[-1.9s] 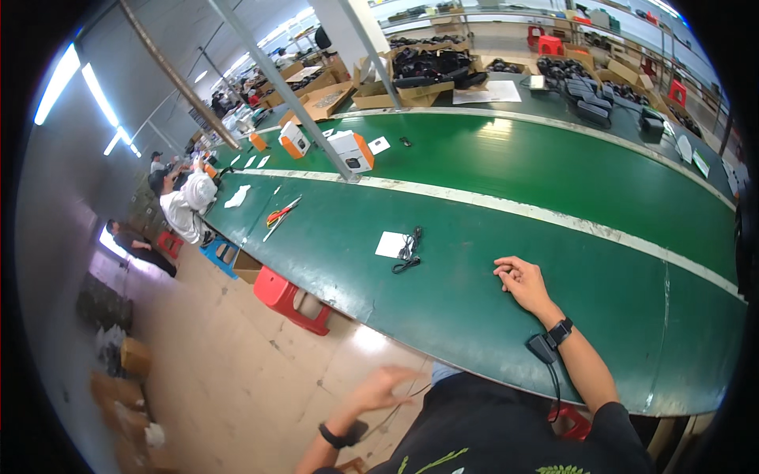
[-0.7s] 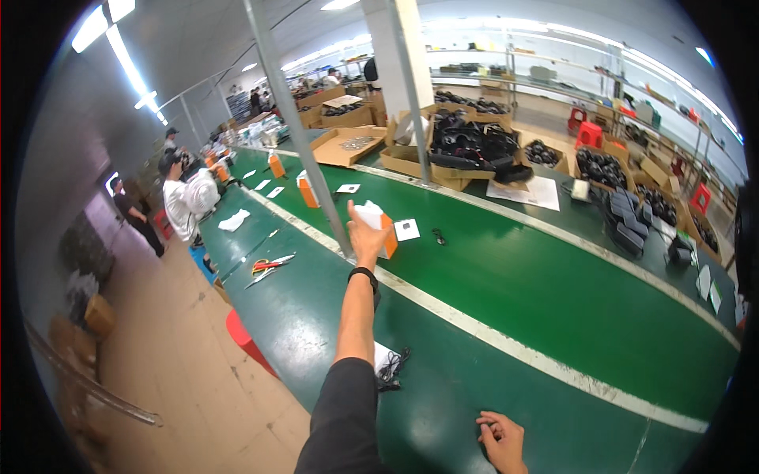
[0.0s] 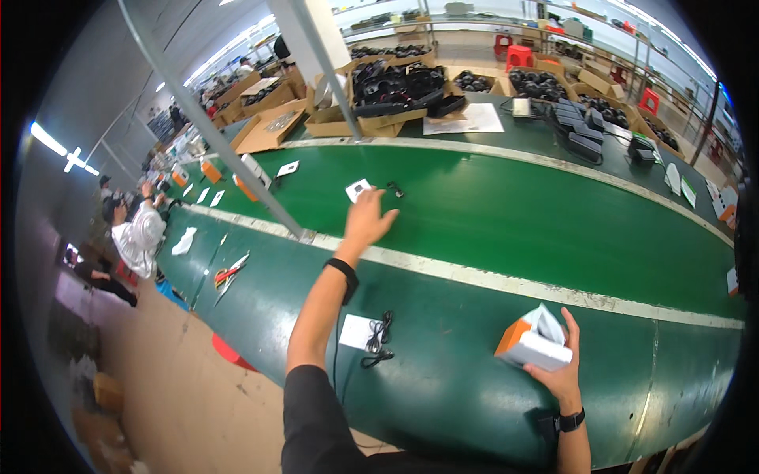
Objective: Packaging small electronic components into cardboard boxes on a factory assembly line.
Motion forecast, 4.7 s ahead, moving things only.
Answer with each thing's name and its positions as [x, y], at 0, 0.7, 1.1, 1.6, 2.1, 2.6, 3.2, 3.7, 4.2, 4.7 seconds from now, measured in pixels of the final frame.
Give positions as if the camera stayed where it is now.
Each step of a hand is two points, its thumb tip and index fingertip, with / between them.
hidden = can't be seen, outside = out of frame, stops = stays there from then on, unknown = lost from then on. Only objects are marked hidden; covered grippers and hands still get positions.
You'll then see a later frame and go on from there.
white and orange product box: [534, 340] [527, 341] [544, 328] [578, 351] [606, 365] [606, 365] [579, 351] [571, 351] stops
small white instruction leaflet: [358, 190] [377, 217] [396, 222] [409, 225] [481, 231] [621, 432] [658, 390] [636, 362] [620, 357] [610, 352]
left hand: [409, 212]/[397, 193] [385, 222]/[364, 207] [389, 237]/[383, 204] [389, 240]/[392, 215] [448, 249]/[445, 205] [569, 423]/[564, 417] [569, 331]/[570, 322] [564, 314]/[552, 331] [568, 317]/[552, 334] [567, 320]/[552, 334]
right hand: [527, 366]/[570, 310] [558, 351]/[581, 321] [521, 354]/[568, 328] [579, 368]/[587, 324] [617, 409]/[632, 389] [582, 454]/[597, 433] [627, 388]/[635, 379] [603, 361]/[607, 356] [592, 360]/[592, 347] [588, 354]/[591, 351]

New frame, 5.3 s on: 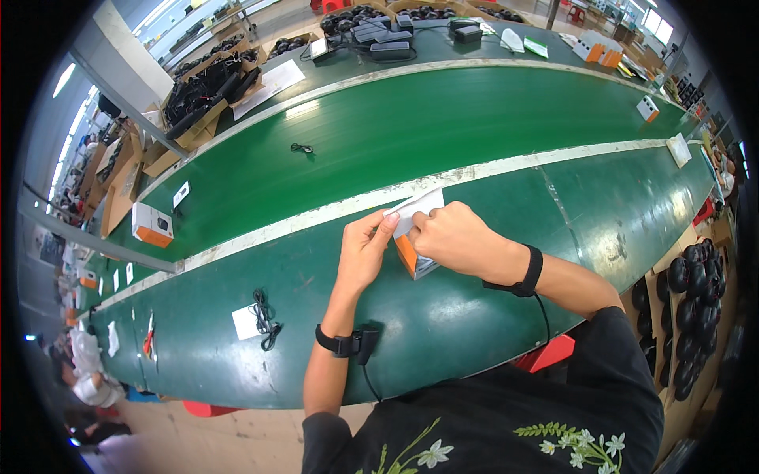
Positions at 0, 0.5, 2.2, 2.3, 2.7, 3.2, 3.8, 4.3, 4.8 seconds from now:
white and orange product box: [419, 239] [435, 235] [424, 250] [422, 249] [436, 263] [428, 263] [431, 265] [489, 109] [529, 103]
white and orange product box: [152, 225] [152, 225] [152, 225] [152, 225] [152, 225] [152, 225] [152, 225] [181, 199] [293, 168]
left hand: [397, 211]/[403, 220] [321, 169]/[325, 149] [399, 257]/[387, 229] [394, 253]/[367, 218] [407, 279]/[423, 252] [417, 287]/[432, 265] [428, 303]/[440, 266] [217, 193]/[181, 218] [343, 195]/[300, 177]
right hand: [430, 238]/[435, 234] [500, 229]/[486, 183] [447, 277]/[437, 256] [447, 278]/[436, 257] [449, 281]/[451, 252] [451, 275]/[442, 258] [447, 285]/[440, 249] [498, 117]/[508, 91] [361, 268]/[385, 175]

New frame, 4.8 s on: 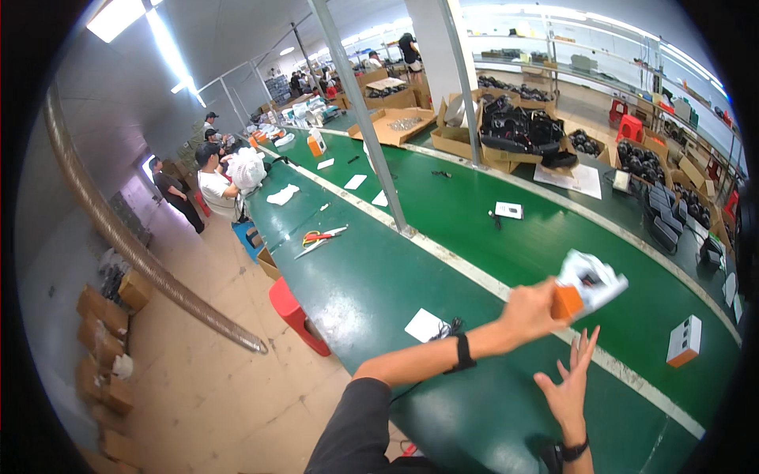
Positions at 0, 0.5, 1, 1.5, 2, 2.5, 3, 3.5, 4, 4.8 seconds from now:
white and orange product box: [586, 288] [607, 404] [584, 431] [598, 418] [598, 418] [598, 418] [582, 400] [572, 398] [571, 396] [567, 393]
small white instruction leaflet: [509, 210] [509, 210] [544, 237] [633, 368] [618, 467] [636, 445] [616, 407] [607, 398] [600, 390] hidden
left hand: [571, 319]/[559, 281] [559, 297]/[559, 284] [522, 239]/[525, 231] [582, 336]/[594, 311] [558, 459]/[581, 438] [575, 408]/[586, 399] [574, 370]/[575, 365] [571, 364]/[573, 360] [568, 366]/[572, 361] [538, 261]/[548, 253]
right hand: [539, 373]/[600, 331] [574, 425]/[608, 403] [584, 445]/[593, 414] [618, 458]/[656, 420] [607, 464]/[612, 457] [627, 443]/[632, 430] [602, 412]/[603, 400] [592, 408]/[598, 394] [583, 398]/[587, 391] [586, 397]/[586, 387]

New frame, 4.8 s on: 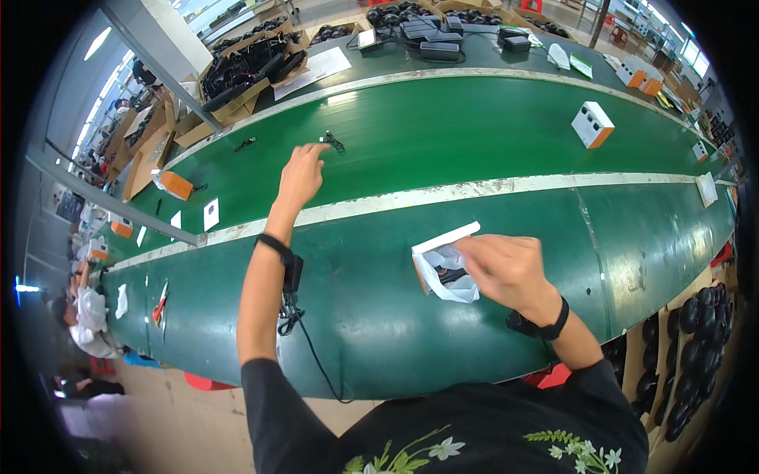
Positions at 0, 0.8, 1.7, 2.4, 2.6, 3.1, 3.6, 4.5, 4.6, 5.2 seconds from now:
white and orange product box: [448, 264] [434, 279] [431, 263] [430, 267] [432, 279] [439, 280] [440, 283] [552, 126] stops
white and orange product box: [173, 184] [173, 184] [173, 184] [173, 184] [173, 184] [173, 184] [173, 184] [220, 166] [212, 168] [434, 227]
bundled black cable: [332, 141] [354, 211] [496, 281] hidden hidden hidden hidden hidden hidden hidden
left hand: [327, 163]/[333, 147] [336, 215]/[334, 209] [420, 276]/[436, 259] [428, 283]/[436, 239] [429, 312]/[447, 269] [432, 307]/[454, 281] [428, 312]/[450, 283] [235, 174]/[205, 170] [229, 176]/[199, 175] [345, 216]/[333, 175]
right hand: [474, 251]/[463, 243] [453, 295]/[465, 247] [448, 297]/[459, 245] [459, 293]/[455, 272] [462, 297]/[466, 276] [462, 305]/[457, 288] [459, 313]/[451, 289] [541, 149]/[560, 122] [530, 153]/[556, 123] [441, 259]/[445, 222]

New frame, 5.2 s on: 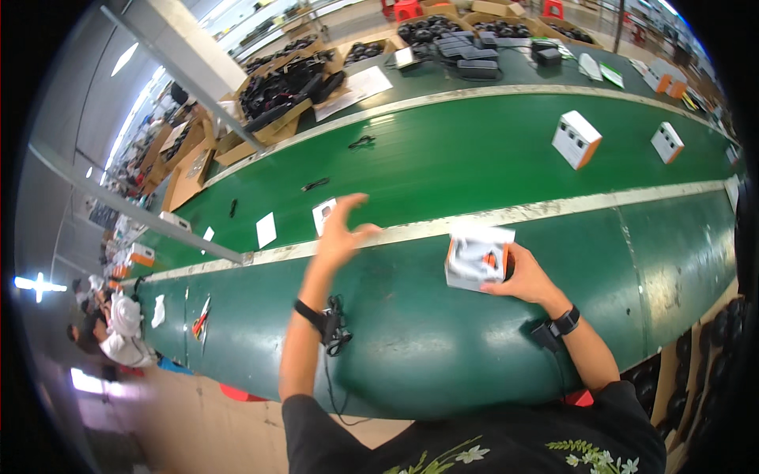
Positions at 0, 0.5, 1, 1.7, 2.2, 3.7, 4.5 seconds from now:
white and orange product box: [478, 258] [512, 296] [512, 296] [507, 291] [507, 295] [506, 275] [513, 272]
small white instruction leaflet: [324, 216] [317, 228] [555, 380] [534, 290] [509, 295] hidden hidden
bundled black cable: [362, 141] [362, 141] [362, 141] [362, 141] [362, 141] [362, 141] [425, 200]
left hand: [384, 244]/[369, 203] [318, 227]/[310, 211] [537, 353]/[527, 341] [483, 306]/[468, 244] [483, 312]/[475, 273] [436, 206]/[441, 193] [419, 221]/[418, 209]
right hand: [482, 285]/[484, 247] [521, 312]/[516, 259] [567, 332]/[568, 326] [545, 266]/[535, 259] [525, 277]/[521, 267] [517, 281]/[511, 268] [500, 306]/[508, 240]

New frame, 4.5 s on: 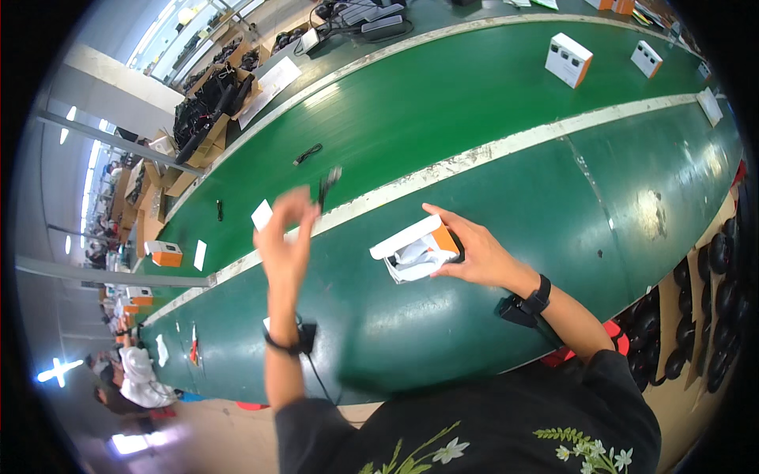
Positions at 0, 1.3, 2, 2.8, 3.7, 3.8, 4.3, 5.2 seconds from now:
white and orange product box: [417, 249] [416, 298] [378, 308] [357, 314] [357, 80] stops
white and orange product box: [164, 254] [164, 254] [164, 254] [164, 254] [164, 254] [164, 254] [164, 254] [207, 218]
small white instruction leaflet: [262, 216] [262, 216] [262, 216] [262, 216] [310, 193] [311, 197] [304, 356] [304, 356]
bundled black cable: [307, 154] [307, 154] [307, 154] [307, 154] [307, 154] [307, 154] [305, 255] [302, 309]
left hand: [325, 210]/[320, 198] [408, 287]/[424, 261] [418, 283]/[426, 259] [413, 294]/[424, 265] [312, 214]/[298, 191] [314, 211]/[299, 187] [211, 274]/[196, 270] [226, 222]/[217, 221]
right hand: [435, 277]/[427, 205] [447, 272]/[445, 245] [454, 255]/[436, 246] [449, 276]/[435, 260] [401, 108]/[373, 83] [398, 110]/[370, 89] [308, 256]/[304, 254] [294, 280]/[293, 228]

